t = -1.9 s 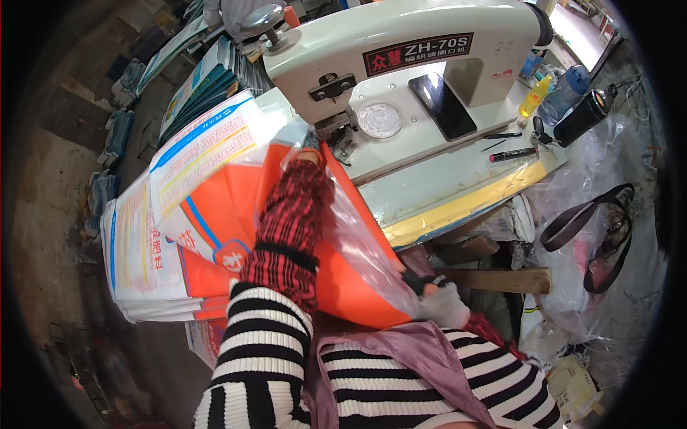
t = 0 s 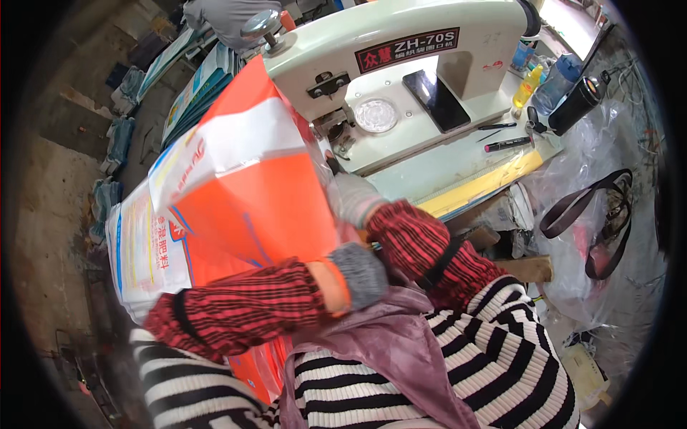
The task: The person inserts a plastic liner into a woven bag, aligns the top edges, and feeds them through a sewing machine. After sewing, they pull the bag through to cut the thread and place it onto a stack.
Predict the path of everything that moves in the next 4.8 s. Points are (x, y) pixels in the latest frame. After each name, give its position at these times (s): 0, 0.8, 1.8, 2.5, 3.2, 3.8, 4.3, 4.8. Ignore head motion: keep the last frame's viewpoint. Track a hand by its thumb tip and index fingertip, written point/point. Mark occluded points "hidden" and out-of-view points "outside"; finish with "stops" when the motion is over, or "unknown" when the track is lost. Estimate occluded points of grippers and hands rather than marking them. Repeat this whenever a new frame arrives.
orange and white woven bag with clear liner: (242, 188) (234, 171) (222, 185) (227, 205) (231, 199) (235, 196) (229, 166) (189, 140)
left hand: (367, 281)/(357, 274) (340, 237)/(336, 224) (336, 292)/(339, 288) (315, 254)/(302, 236) (339, 244)/(333, 237) (376, 288)/(356, 271) (346, 224)/(345, 218) (298, 189)/(294, 175)
right hand: (330, 198)/(336, 196) (348, 223)/(353, 221) (348, 217)/(351, 211) (355, 270)/(357, 256) (356, 272)/(351, 252) (355, 237)/(363, 230) (341, 204)/(349, 203) (286, 184)/(295, 165)

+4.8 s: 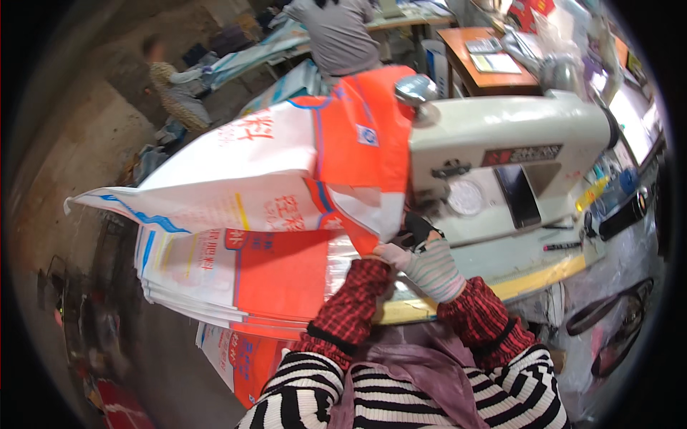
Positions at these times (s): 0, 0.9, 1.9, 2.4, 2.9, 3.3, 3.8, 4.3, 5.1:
orange and white woven bag with clear liner: (290, 161) (234, 227) (250, 257) (247, 275) (266, 272) (264, 292) (214, 336) (237, 360) (234, 352)
orange and white woven bag with clear liner: (234, 263) (234, 263) (234, 263) (234, 263) (234, 263) (234, 263) (234, 263) (234, 263) (240, 233)
left hand: (376, 242)/(378, 229) (169, 278)/(165, 278) (290, 338)/(289, 328) (232, 297)/(235, 288) (319, 253)/(296, 236) (241, 371)/(246, 358) (255, 419)/(252, 418) (274, 428)/(275, 428) (355, 239)/(338, 228)
right hand: (389, 247)/(396, 229) (412, 292)/(421, 280) (313, 381)/(310, 362) (379, 295)/(369, 278) (407, 308)/(405, 292) (390, 316)/(392, 303) (331, 347)/(332, 329) (306, 333)/(308, 324) (343, 353)/(342, 346)

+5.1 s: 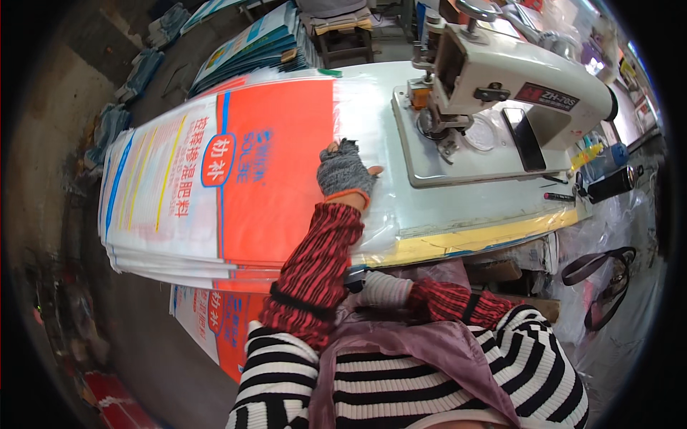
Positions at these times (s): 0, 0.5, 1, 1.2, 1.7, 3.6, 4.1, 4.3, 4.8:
orange and white woven bag with clear liner: (220, 166) (228, 151) (226, 189) (233, 214) (230, 237) (182, 290) (192, 283) (191, 295) (302, 187)
left hand: (364, 166)/(344, 152) (337, 159)/(332, 167) (276, 193)/(270, 200) (278, 283)/(263, 281) (210, 321)/(212, 321) (204, 375)/(192, 357) (172, 380)/(168, 370) (157, 391)/(165, 384) (351, 87)/(342, 91)
right hand: (351, 301)/(348, 294) (367, 167)/(370, 165) (366, 248)/(360, 239) (349, 236)/(348, 230) (397, 178)/(404, 157) (363, 266)/(342, 259) (375, 275)/(357, 261) (378, 276)/(362, 262) (427, 290)/(427, 284)

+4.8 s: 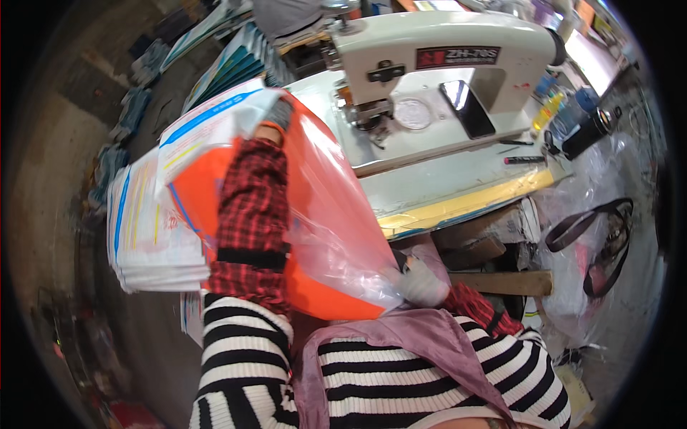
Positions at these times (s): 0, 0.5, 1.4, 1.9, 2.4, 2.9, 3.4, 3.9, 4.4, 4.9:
orange and white woven bag with clear liner: (252, 193) (280, 166) (273, 146) (271, 145) (275, 163) (285, 146) (279, 139) (287, 143) (286, 135) (271, 173)
left hand: (288, 102)/(282, 107) (359, 124)/(352, 121) (344, 222)/(340, 186) (326, 231)/(337, 221) (349, 289)/(346, 285) (382, 278)/(376, 276) (371, 245)/(371, 240) (365, 245)/(365, 240) (358, 181)/(371, 177) (371, 237)/(369, 236)
right hand: (387, 273)/(390, 269) (424, 276)/(426, 274) (374, 179)/(374, 179) (365, 177)/(376, 184) (375, 188)/(377, 187) (366, 158)/(375, 141) (368, 172)/(371, 175) (373, 172)/(375, 173) (381, 213)/(382, 211) (375, 187)/(377, 188)

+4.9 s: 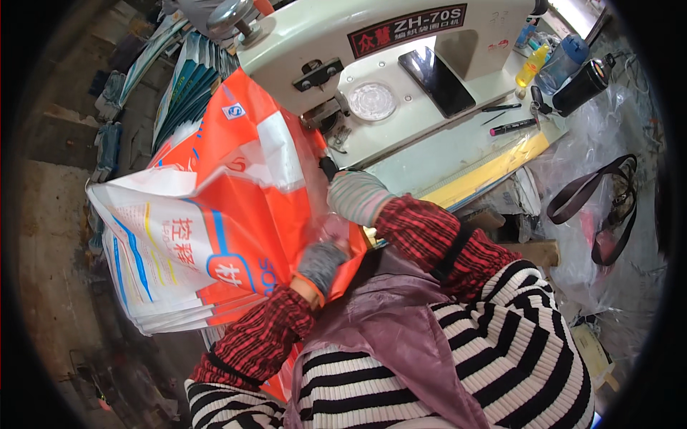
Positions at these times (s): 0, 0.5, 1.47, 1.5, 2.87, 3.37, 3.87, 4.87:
orange and white woven bag with clear liner: (231, 214) (222, 216) (227, 214) (227, 213) (179, 205) (148, 204) (173, 242) (214, 299)
left hand: (350, 250)/(348, 248) (312, 247)/(298, 232) (342, 230)/(342, 213) (346, 233)/(344, 217) (348, 265)/(342, 258) (96, 242)/(85, 238) (169, 306)/(172, 302) (209, 230)/(194, 234)
right hand: (341, 198)/(346, 196) (353, 256)/(352, 244) (341, 196)/(346, 197) (340, 201)/(352, 204) (308, 180)/(315, 178) (309, 198)/(308, 184) (281, 328)/(282, 321) (321, 229)/(318, 219)

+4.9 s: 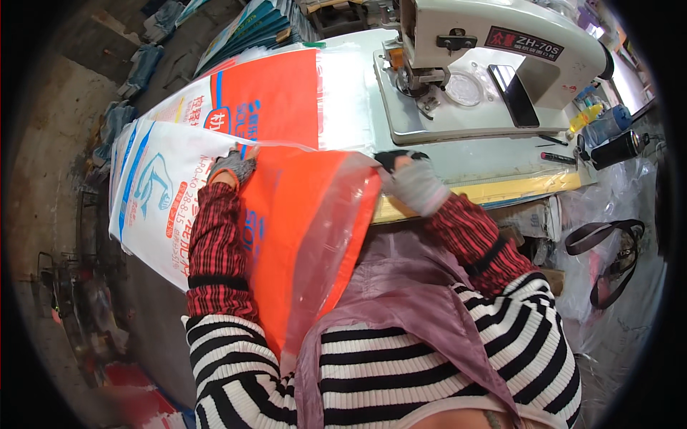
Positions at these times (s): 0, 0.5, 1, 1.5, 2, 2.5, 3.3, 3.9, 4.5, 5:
orange and white woven bag with clear liner: (236, 220) (249, 216) (245, 235) (223, 233) (207, 228) (213, 225) (217, 316) (219, 289) stops
orange and white woven bag with clear liner: (223, 116) (223, 116) (223, 116) (223, 116) (223, 116) (223, 116) (223, 116) (223, 116) (218, 139) (210, 149)
left hand: (254, 150)/(230, 151) (274, 139)/(238, 138) (203, 230)/(177, 225) (287, 329)/(277, 322) (281, 311)/(288, 308) (291, 307)/(284, 309) (281, 376)/(279, 379) (227, 285)/(221, 286) (335, 123)/(328, 125) (240, 128)/(245, 132)
right hand: (380, 181)/(379, 172) (386, 166)/(372, 159) (385, 253)/(380, 234) (334, 202)/(325, 186) (362, 132)/(357, 133) (355, 176)/(365, 153) (277, 260)/(290, 271) (328, 250)/(333, 245) (362, 183)/(362, 181) (352, 146)/(357, 152)

